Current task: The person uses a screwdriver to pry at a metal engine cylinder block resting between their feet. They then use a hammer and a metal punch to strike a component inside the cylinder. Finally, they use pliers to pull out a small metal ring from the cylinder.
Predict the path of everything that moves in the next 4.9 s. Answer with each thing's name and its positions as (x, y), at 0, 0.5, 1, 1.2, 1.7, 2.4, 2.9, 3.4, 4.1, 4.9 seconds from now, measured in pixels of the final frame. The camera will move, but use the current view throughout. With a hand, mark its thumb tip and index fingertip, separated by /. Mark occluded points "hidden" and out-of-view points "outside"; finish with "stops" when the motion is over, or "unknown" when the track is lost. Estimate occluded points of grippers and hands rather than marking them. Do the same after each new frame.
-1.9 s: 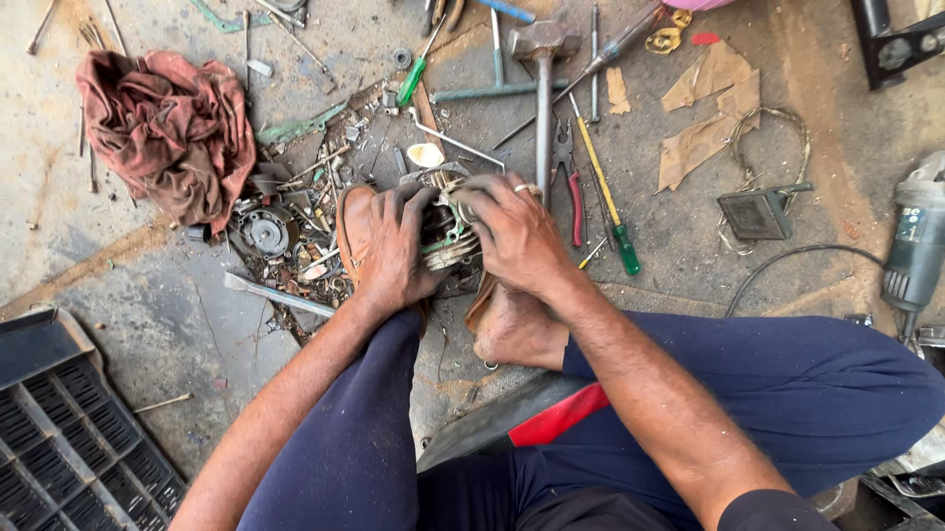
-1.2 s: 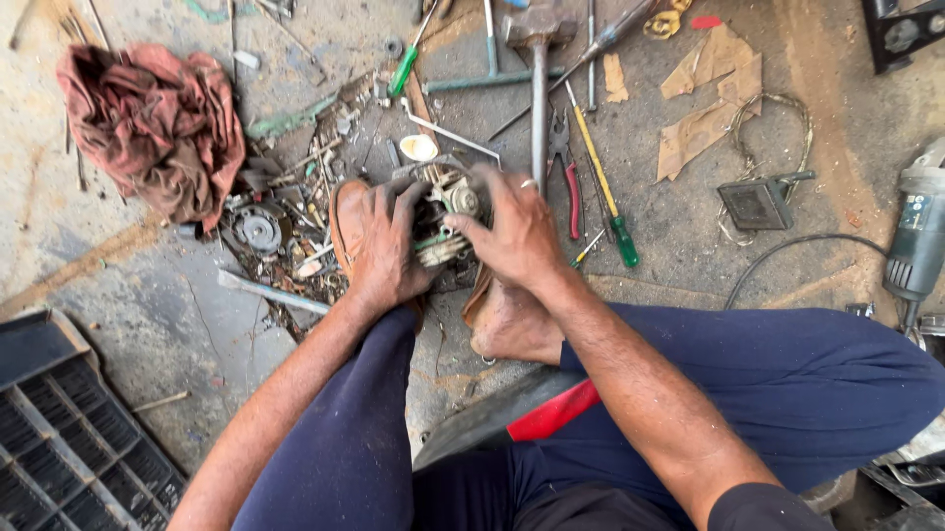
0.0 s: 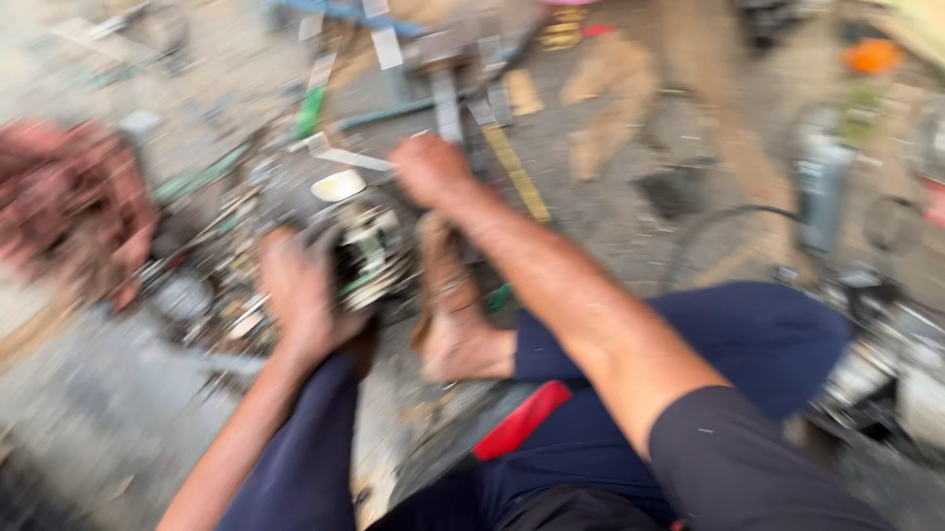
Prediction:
finned metal engine cylinder head: (369, 254) (351, 238) (335, 225) (371, 219) (360, 240) (351, 249) (353, 247) (354, 253) (343, 250) (337, 256)
silver double-ended ring wrench: (353, 158) (353, 158) (353, 158) (353, 158) (353, 158) (353, 158) (353, 158) (353, 158) (349, 157) (390, 210)
small dark cylindrical metal part: hidden (806, 205) outside outside (430, 227) hidden hidden hidden hidden hidden
right hand: (409, 171)/(407, 171) (796, 229)/(822, 192) outside outside (414, 230)/(411, 216) (371, 243)/(366, 226) (551, 237)/(540, 231) (537, 237)/(551, 222) (382, 171)/(381, 159) (432, 224)/(434, 228)

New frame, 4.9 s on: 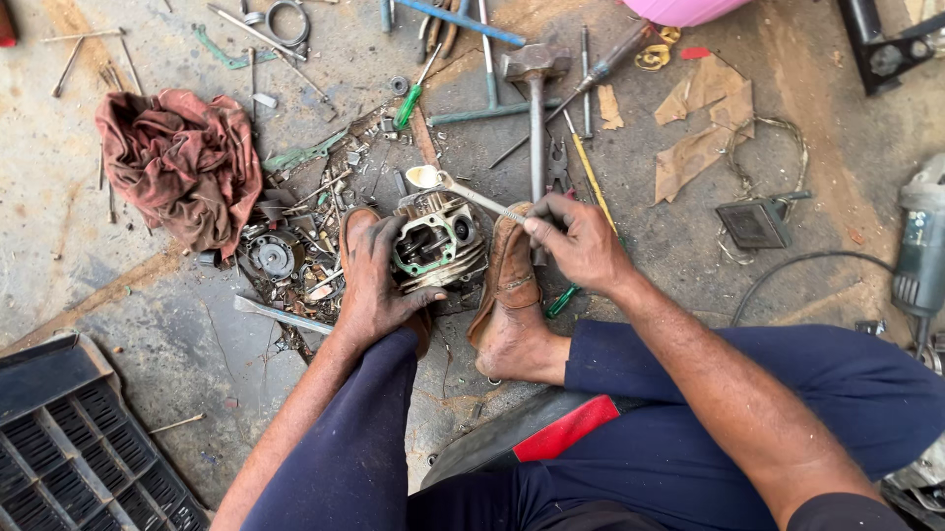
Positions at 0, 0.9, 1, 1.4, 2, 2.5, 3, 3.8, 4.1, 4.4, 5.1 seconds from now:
silver double-ended ring wrench: (492, 205) (519, 266) (517, 268) (528, 265) (524, 273) (524, 269) (510, 274) (495, 290) (489, 289) (503, 284) (499, 271)
left hand: (443, 299)/(400, 215) (450, 297)/(414, 211) (448, 297)/(412, 210) (449, 299)/(413, 212) (450, 300)/(414, 212) (450, 300)/(415, 212) (448, 300)/(413, 212) (450, 300)/(411, 211) (451, 300)/(411, 212) (452, 300)/(413, 210) (444, 288)/(434, 205)
right hand: (529, 223)/(529, 227) (516, 295)/(512, 276) (515, 298)/(513, 276) (537, 283)/(514, 276) (540, 288)/(497, 283) (521, 294)/(504, 268) (523, 298)/(515, 257) (502, 311)/(496, 264) (494, 312)/(489, 263) (510, 305)/(494, 262) (504, 311)/(491, 261)

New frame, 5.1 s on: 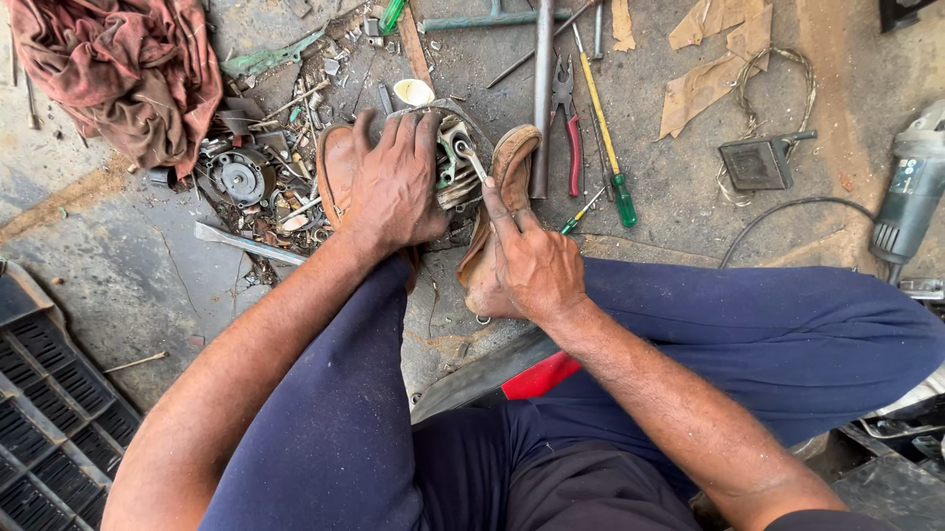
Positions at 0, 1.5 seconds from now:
silver double-ended ring wrench: (493, 195) (505, 100)
left hand: (434, 209)/(425, 111) (405, 230)/(447, 136)
right hand: (500, 236)/(488, 179) (524, 114)/(526, 95)

